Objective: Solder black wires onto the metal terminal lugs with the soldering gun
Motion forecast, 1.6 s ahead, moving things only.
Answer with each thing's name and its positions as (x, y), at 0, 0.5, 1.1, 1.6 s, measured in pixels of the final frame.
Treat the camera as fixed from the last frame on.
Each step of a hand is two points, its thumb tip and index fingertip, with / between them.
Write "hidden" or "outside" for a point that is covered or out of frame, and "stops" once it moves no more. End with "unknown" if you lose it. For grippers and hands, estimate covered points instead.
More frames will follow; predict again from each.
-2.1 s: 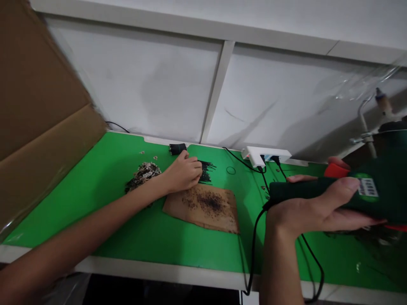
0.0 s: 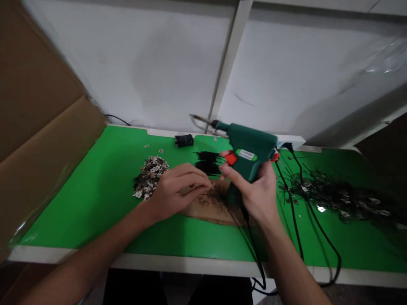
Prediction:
green soldering gun: (245, 154) (232, 160) (279, 148) (297, 149)
left hand: (209, 185)/(211, 188) (205, 181)/(209, 186) (213, 196)/(212, 201) (221, 199)/(222, 200)
right hand: (225, 165)/(239, 155) (212, 178)/(225, 161) (256, 151)/(266, 148) (280, 145)/(283, 144)

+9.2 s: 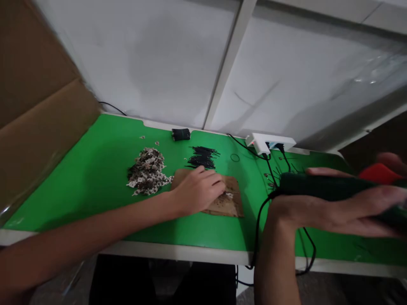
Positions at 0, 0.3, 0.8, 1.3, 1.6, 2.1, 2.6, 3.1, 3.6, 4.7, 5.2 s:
green soldering gun: (378, 195) (381, 186) (385, 171) (321, 153) (260, 149) (248, 150) (272, 147) (269, 147) (269, 147) (262, 147) (263, 148)
short black wire: (225, 193) (287, 182) hidden hidden hidden hidden hidden hidden hidden hidden hidden
small metal terminal lug: (230, 196) (290, 186) hidden hidden hidden hidden hidden hidden hidden hidden hidden
short black wire: hidden hidden hidden (199, 158) (210, 162) (211, 163) (207, 176) hidden hidden hidden hidden
small metal terminal lug: hidden hidden hidden hidden hidden hidden hidden hidden hidden (172, 180) (174, 172)
left hand: (224, 188)/(219, 189) (277, 181)/(276, 181) (198, 161)/(197, 160) (197, 155)/(197, 159) (205, 158)/(204, 164) (205, 159)/(204, 166) (204, 177)/(201, 182) (207, 196)/(204, 182) (209, 217)/(212, 181) (166, 176)/(170, 180) (166, 172)/(170, 178)

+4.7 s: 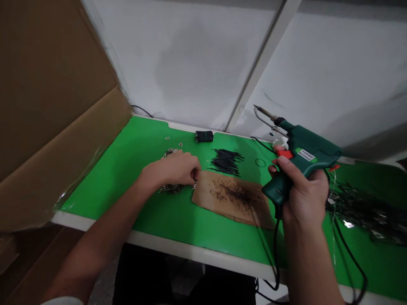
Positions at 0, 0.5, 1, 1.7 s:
green soldering gun: (305, 155) (305, 156) (310, 157) (320, 157)
small metal terminal lug: (195, 182) (198, 175) (235, 201) hidden
left hand: (190, 178)/(193, 182) (190, 174)/(194, 180) (230, 199)/(234, 199) (251, 197)/(244, 196)
right hand: (280, 154)/(291, 150) (279, 156)/(291, 152) (285, 157)/(292, 156) (299, 154)/(302, 152)

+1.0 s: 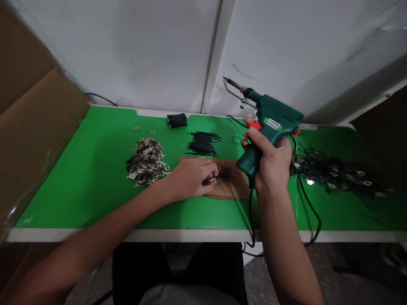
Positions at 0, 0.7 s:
green soldering gun: (272, 124) (281, 123)
left hand: (209, 179)/(212, 178) (228, 174)/(223, 174)
right hand: (249, 127)/(258, 126) (262, 122)/(267, 121)

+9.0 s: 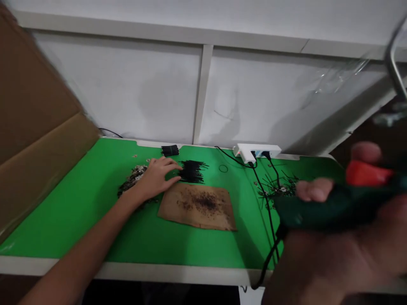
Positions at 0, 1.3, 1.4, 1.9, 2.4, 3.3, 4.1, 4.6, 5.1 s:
green soldering gun: hidden (238, 152) (234, 151) (219, 152) (212, 155) (209, 157) stops
short black wire: hidden (188, 174) (189, 174) (185, 168) (183, 167) (187, 171) (188, 173) (188, 174) (189, 177)
left hand: (180, 175)/(181, 170) (187, 175)/(186, 176) (187, 174)/(187, 175) (180, 167)/(180, 169) (177, 165)/(178, 167) (182, 170)/(184, 172) stops

